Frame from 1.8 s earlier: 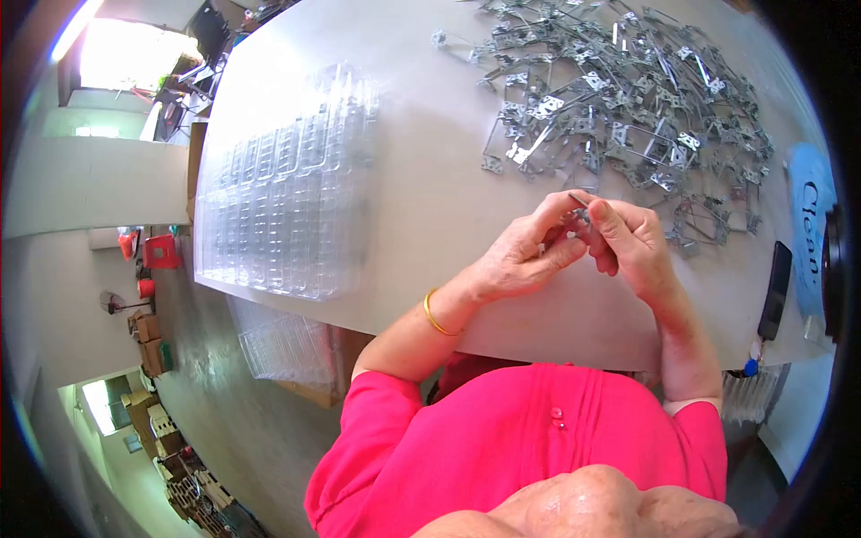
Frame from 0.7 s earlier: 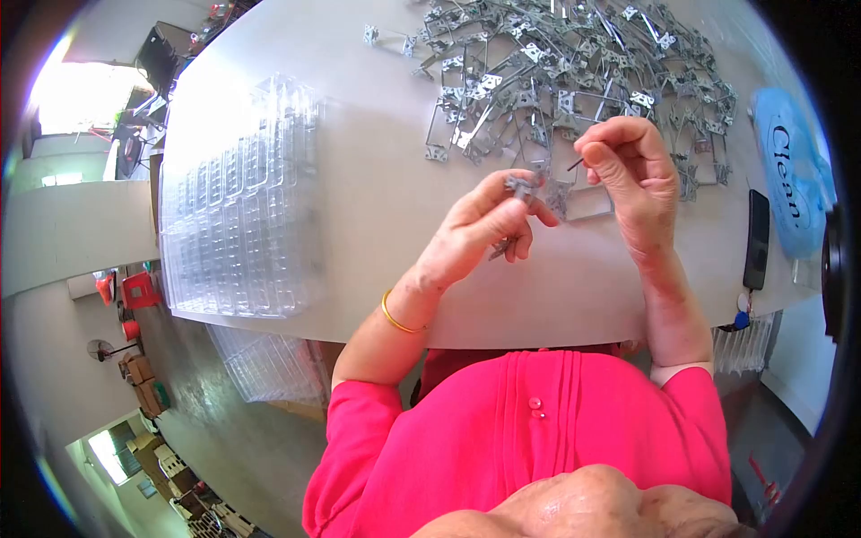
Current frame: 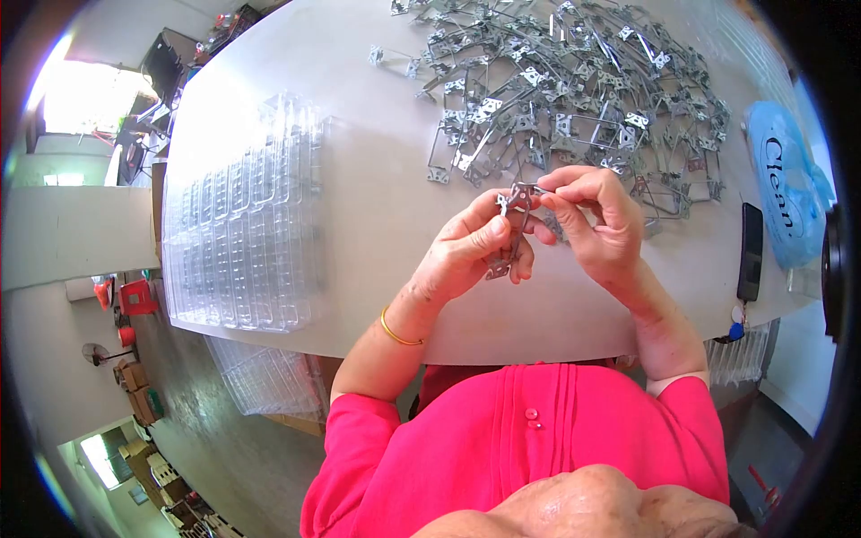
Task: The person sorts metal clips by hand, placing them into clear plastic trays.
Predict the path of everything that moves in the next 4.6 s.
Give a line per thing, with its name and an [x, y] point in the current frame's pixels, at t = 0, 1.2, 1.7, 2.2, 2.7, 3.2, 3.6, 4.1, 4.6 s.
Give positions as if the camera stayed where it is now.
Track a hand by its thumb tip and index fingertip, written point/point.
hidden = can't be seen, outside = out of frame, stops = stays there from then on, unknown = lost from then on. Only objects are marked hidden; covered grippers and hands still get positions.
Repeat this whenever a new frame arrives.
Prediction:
metal wire clip with end plates: [511, 231] [543, 252] [542, 266] [510, 242] [502, 237] [501, 231] [507, 232] [517, 226] [488, 209]
thin metal pick tool: [541, 190] [566, 235] [556, 239] [563, 198] [539, 199] [528, 203] [535, 199] [536, 214] [546, 211]
left hand: [501, 216]/[536, 195] [548, 272]/[556, 233] [539, 287]/[552, 246] [505, 222]/[539, 210] [493, 214]/[528, 192] [491, 213]/[523, 190] [505, 224]/[523, 192] [527, 250]/[529, 204] [501, 234]/[486, 173]
right hand: [554, 198]/[568, 194] [550, 206]/[554, 215] [545, 203]/[552, 216] [595, 183]/[588, 181] [558, 207]/[567, 196] [549, 210]/[547, 197] [553, 212]/[554, 203] [547, 223]/[555, 224] [541, 201]/[544, 203]

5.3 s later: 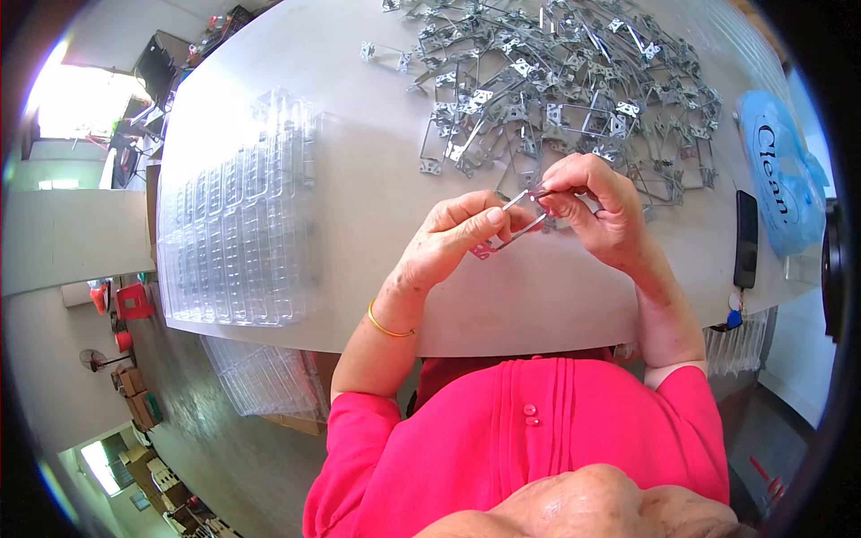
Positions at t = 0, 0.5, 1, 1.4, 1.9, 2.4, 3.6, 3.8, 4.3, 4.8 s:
metal wire clip with end plates: [511, 223] [493, 207] [502, 213] [507, 211] [531, 231] [498, 209] [514, 209] [517, 205] [529, 228] [529, 250]
thin metal pick tool: [552, 192] [555, 158] [534, 183] [532, 184] [537, 178] [543, 171] [527, 173] [525, 174] [542, 198] [560, 226]
left hand: [500, 209]/[506, 232] [480, 188]/[487, 213] [493, 201]/[502, 216] [513, 223]/[518, 220] [527, 249]/[526, 243] [483, 195]/[490, 214] [514, 226]/[518, 224] [511, 226]/[514, 221] [525, 250]/[521, 234] [525, 272]/[521, 267]
right hand: [549, 202]/[557, 189] [562, 172]/[563, 167] [550, 193]/[553, 195] [546, 195]/[541, 179] [545, 193]/[545, 197] [557, 183]/[561, 171] [546, 189]/[533, 163] [546, 192]/[525, 173] [555, 197]/[546, 202] [548, 191]/[555, 205]

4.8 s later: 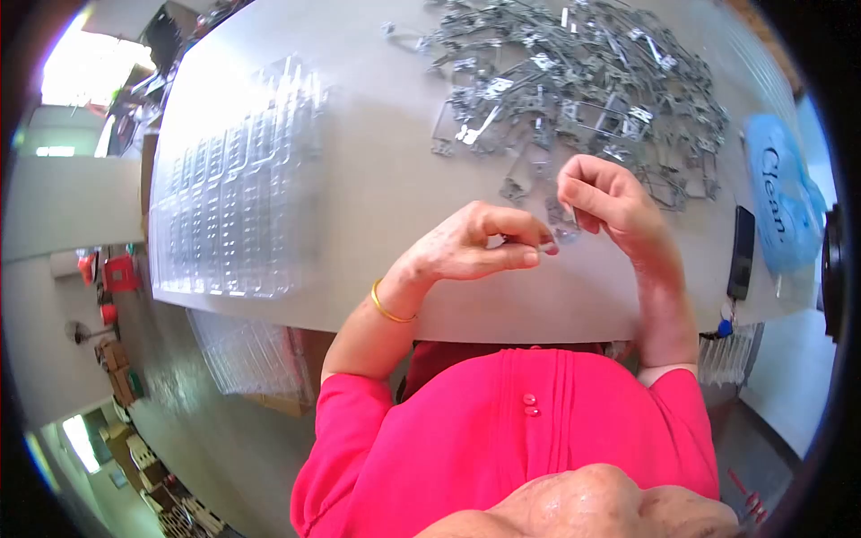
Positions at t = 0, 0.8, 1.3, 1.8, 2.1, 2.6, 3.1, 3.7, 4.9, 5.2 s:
metal wire clip with end plates: [541, 237] [513, 199] [521, 209] [514, 202] [521, 204] [513, 197] [451, 244] [443, 243] [158, 245] [167, 242]
thin metal pick tool: [574, 215] [555, 175] [556, 182] [548, 201] hidden hidden hidden hidden hidden hidden
left hand: [536, 258]/[532, 253] [503, 183]/[496, 206] [518, 206]/[529, 212] [512, 196]/[513, 211] [528, 218]/[524, 206] [521, 226]/[509, 205] [443, 260]/[429, 254] [417, 249]/[409, 245] [154, 249]/[154, 254] [161, 247]/[160, 250]
right hand: [566, 180]/[570, 195] [581, 177]/[588, 171] [558, 192]/[575, 190] [567, 211]/[585, 214] [578, 173]/[579, 166] [563, 205]/[550, 202] [522, 243]/[508, 230] [507, 247]/[501, 242] [498, 228]/[494, 222] [499, 227]/[496, 220]

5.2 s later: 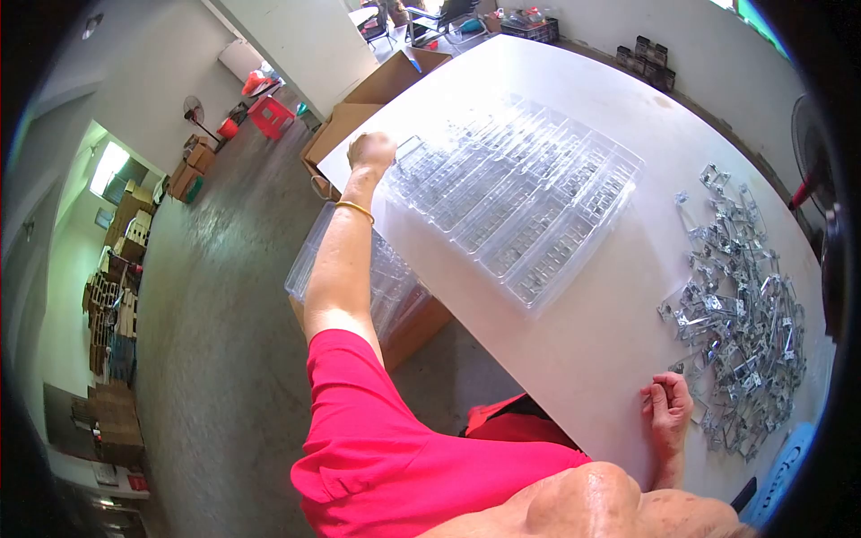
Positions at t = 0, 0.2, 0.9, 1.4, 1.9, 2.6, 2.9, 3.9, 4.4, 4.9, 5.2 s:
metal wire clip with end plates: [677, 301] [677, 301] [677, 301] [677, 301] [677, 301] [689, 293] [701, 293] [686, 364] [687, 373] stops
left hand: [396, 146]/[390, 147] [393, 146]/[390, 147] [443, 122]/[442, 119] [697, 328]/[701, 321] [669, 322]/[668, 309] [681, 308]/[669, 287] [693, 308]/[683, 288] [697, 342]/[696, 368] [700, 360]/[691, 383] stops
right hand: [656, 386]/[658, 380] [656, 386]/[658, 381] [656, 387]/[659, 380] [646, 401]/[653, 396] [643, 415]/[649, 409] [643, 410]/[649, 405] [647, 411]/[654, 405] [729, 376]/[735, 370] [725, 369]/[731, 367] stops

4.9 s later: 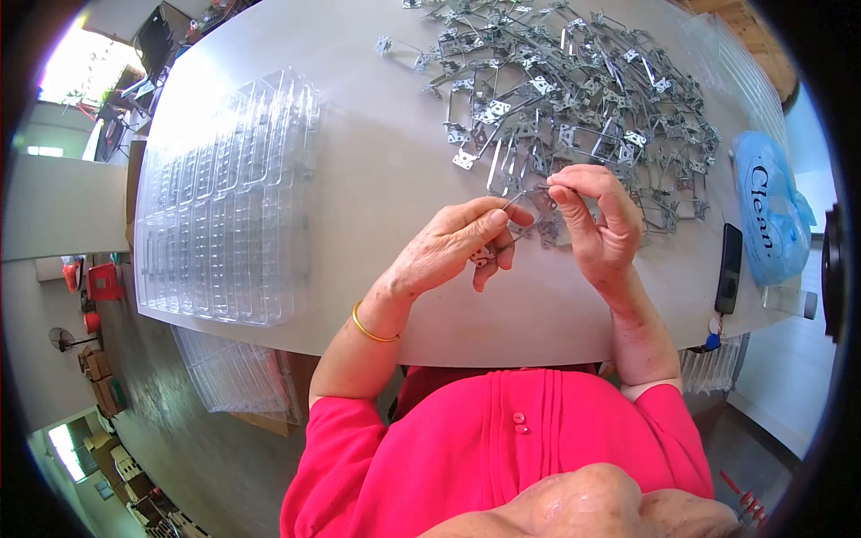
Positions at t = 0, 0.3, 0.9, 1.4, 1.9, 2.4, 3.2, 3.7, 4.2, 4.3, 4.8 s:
metal wire clip with end plates: [509, 226] [514, 227] [522, 219] [526, 226] [528, 235] [517, 228] [507, 249] [495, 223] [498, 228] [502, 230] [498, 240]
thin metal pick tool: [545, 186] [547, 187] [549, 190] hidden hidden hidden [534, 203] [568, 181] [538, 193] [538, 198] [536, 200]
left hand: [504, 207]/[527, 228] [510, 212]/[529, 228] [511, 218]/[530, 222] [515, 223]/[534, 227] [521, 231]/[537, 231] [526, 251]/[520, 204] [504, 214]/[516, 235] [482, 188]/[500, 209] [492, 199]/[503, 219] [497, 204]/[506, 223] [489, 201]/[501, 226]
right hand: [557, 191]/[562, 182] [559, 192]/[564, 186] [557, 202]/[567, 193] [553, 202]/[560, 194] [549, 200]/[552, 190] [538, 203]/[534, 191] [541, 206]/[532, 193] [560, 197]/[569, 182] [547, 203]/[554, 199] [547, 206]/[554, 201] [542, 215]/[545, 202]

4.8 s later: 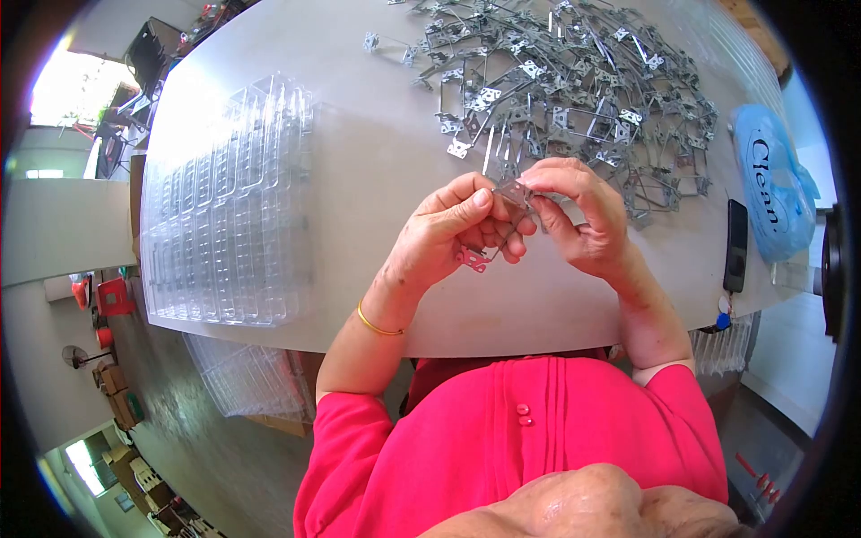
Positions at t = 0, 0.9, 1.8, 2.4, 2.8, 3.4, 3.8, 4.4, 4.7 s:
metal wire clip with end plates: [494, 226] [498, 218] [474, 180] [504, 205] [500, 202] [510, 209] [507, 213] [505, 222] [493, 184]
thin metal pick tool: [530, 184] [526, 187] hidden hidden [578, 157] [558, 171] [547, 176] [534, 182] [549, 157]
left hand: [481, 187]/[496, 212] [496, 205]/[492, 213] [460, 197]/[458, 135] [473, 180]/[480, 216] [476, 185]/[486, 213] [487, 193]/[496, 219] [482, 192]/[494, 220] [467, 207]/[477, 235] [454, 188]/[469, 211]
right hand: [537, 199]/[537, 184] [535, 202]/[538, 192] [519, 195]/[517, 197] [542, 195]/[547, 182] [568, 169]/[574, 154] [558, 177]/[562, 167] [561, 188]/[561, 169] [552, 176]/[547, 168] [563, 178]/[561, 166]

